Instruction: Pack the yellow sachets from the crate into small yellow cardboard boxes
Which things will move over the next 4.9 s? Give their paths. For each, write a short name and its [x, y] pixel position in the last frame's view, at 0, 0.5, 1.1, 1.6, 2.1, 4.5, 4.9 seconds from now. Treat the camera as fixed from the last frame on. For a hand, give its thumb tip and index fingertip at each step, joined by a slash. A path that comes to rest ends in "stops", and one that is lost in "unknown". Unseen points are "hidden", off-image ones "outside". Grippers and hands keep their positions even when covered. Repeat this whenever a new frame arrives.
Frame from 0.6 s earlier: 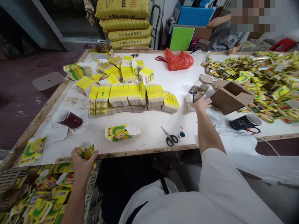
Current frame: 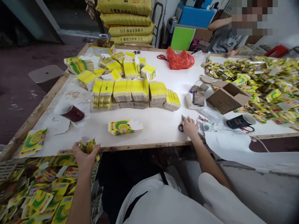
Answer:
black-handled scissors: [183, 125] [193, 126] stops
small yellow cardboard box: [88, 147] [101, 156] [107, 168] [103, 171] [104, 170] [118, 158] [117, 156]
left hand: [100, 143]/[81, 140] [111, 156]/[91, 149] [114, 166]/[98, 160] [108, 166]/[92, 168] [105, 166]/[92, 167] [123, 166]/[115, 154] [113, 160]/[106, 154]
right hand: [184, 122]/[184, 118] [151, 140]/[149, 134] [109, 158]/[106, 163] [111, 166]/[116, 161] [110, 162]/[115, 160] [127, 159]/[121, 156] [129, 156]/[121, 153]

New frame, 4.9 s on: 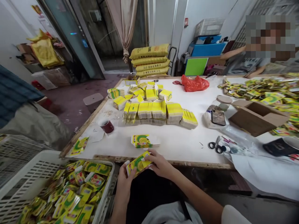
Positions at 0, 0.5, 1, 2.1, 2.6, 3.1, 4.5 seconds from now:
small yellow cardboard box: [139, 164] [140, 167] [139, 165] [166, 133] [146, 161] [96, 174] hidden
small yellow cardboard box: [143, 141] [143, 141] [143, 141] [143, 141] [143, 141] [143, 141] [128, 164]
left hand: [136, 167]/[130, 161] [134, 167]/[130, 163] [135, 167]/[135, 164] [162, 144]/[158, 126] [149, 168]/[145, 156] [111, 175]/[88, 172] [119, 171]/[131, 156]
right hand: [150, 166]/[143, 161] [152, 168]/[145, 166] [151, 170]/[144, 158] [165, 129]/[166, 123] [145, 161]/[144, 152] [159, 155]/[156, 151] [142, 172]/[142, 168]

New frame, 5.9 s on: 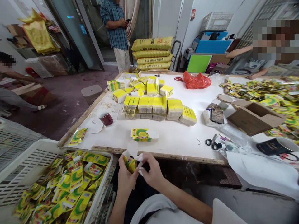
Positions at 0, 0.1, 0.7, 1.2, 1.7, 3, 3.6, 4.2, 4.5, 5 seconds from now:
small yellow cardboard box: [131, 163] [134, 163] [138, 164] [135, 166] [138, 166] hidden hidden hidden hidden hidden
small yellow cardboard box: [143, 134] [143, 134] [143, 134] [143, 134] [143, 134] [141, 133] [120, 158] [130, 156] [133, 172] [133, 164]
left hand: [139, 164]/[126, 154] [141, 166]/[128, 154] [144, 166]/[134, 155] [142, 172]/[142, 161] [139, 173]/[135, 160] [107, 174]/[98, 170] [116, 157]/[124, 148] [116, 160]/[120, 151] [141, 169]/[137, 155] [141, 164]/[128, 154]
right hand: [141, 164]/[141, 160] [141, 159]/[143, 155] [143, 156]/[135, 154] [140, 171]/[132, 158] [148, 164]/[140, 164] [147, 138]/[146, 135] [134, 163]/[136, 156] [146, 152]/[143, 155] [141, 161]/[137, 166] [142, 157]/[142, 154]

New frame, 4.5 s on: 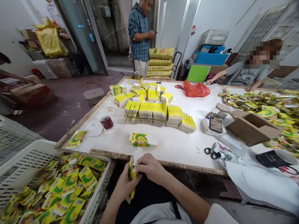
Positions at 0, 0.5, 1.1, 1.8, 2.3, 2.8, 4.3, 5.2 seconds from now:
small yellow cardboard box: [132, 177] [132, 169] [133, 167] [137, 166] [139, 167] [136, 169] [137, 165] [138, 162]
left hand: [139, 175]/[136, 160] [139, 170]/[127, 159] [141, 171]/[131, 159] [137, 175]/[133, 162] [139, 174]/[135, 161] [138, 174]/[134, 162] [140, 171]/[134, 159] [141, 171]/[133, 155]
right hand: [140, 166]/[135, 172] [141, 163]/[141, 159] [143, 159]/[133, 160] [143, 162]/[139, 152] [145, 159]/[139, 149] [142, 174]/[135, 157] [141, 171]/[138, 152] [146, 164]/[140, 161]

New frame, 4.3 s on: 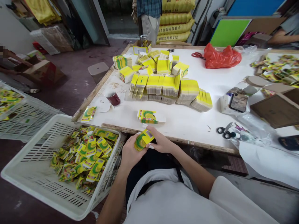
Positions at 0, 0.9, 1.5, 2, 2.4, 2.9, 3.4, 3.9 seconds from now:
small yellow cardboard box: [144, 139] [145, 137] [143, 132] [143, 135] [143, 135] [142, 135] [92, 148] hidden
left hand: [147, 144]/[141, 134] [148, 144]/[140, 131] [141, 136]/[133, 130] [138, 133]/[134, 130] [138, 132]/[134, 130] [136, 135]/[132, 132] [103, 146]/[92, 146] [126, 136]/[131, 129]
right hand: [148, 144]/[145, 128] [153, 139]/[147, 136] [153, 134]/[148, 129] [153, 139]/[149, 136] [153, 138]/[149, 135] [147, 139]/[148, 121] [156, 119]/[155, 116] [153, 122]/[153, 119]

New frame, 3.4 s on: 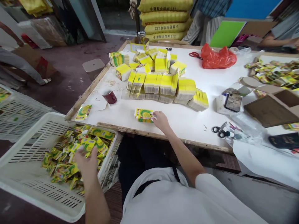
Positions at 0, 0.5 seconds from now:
left hand: [99, 147]/[87, 146] [124, 136]/[128, 130]

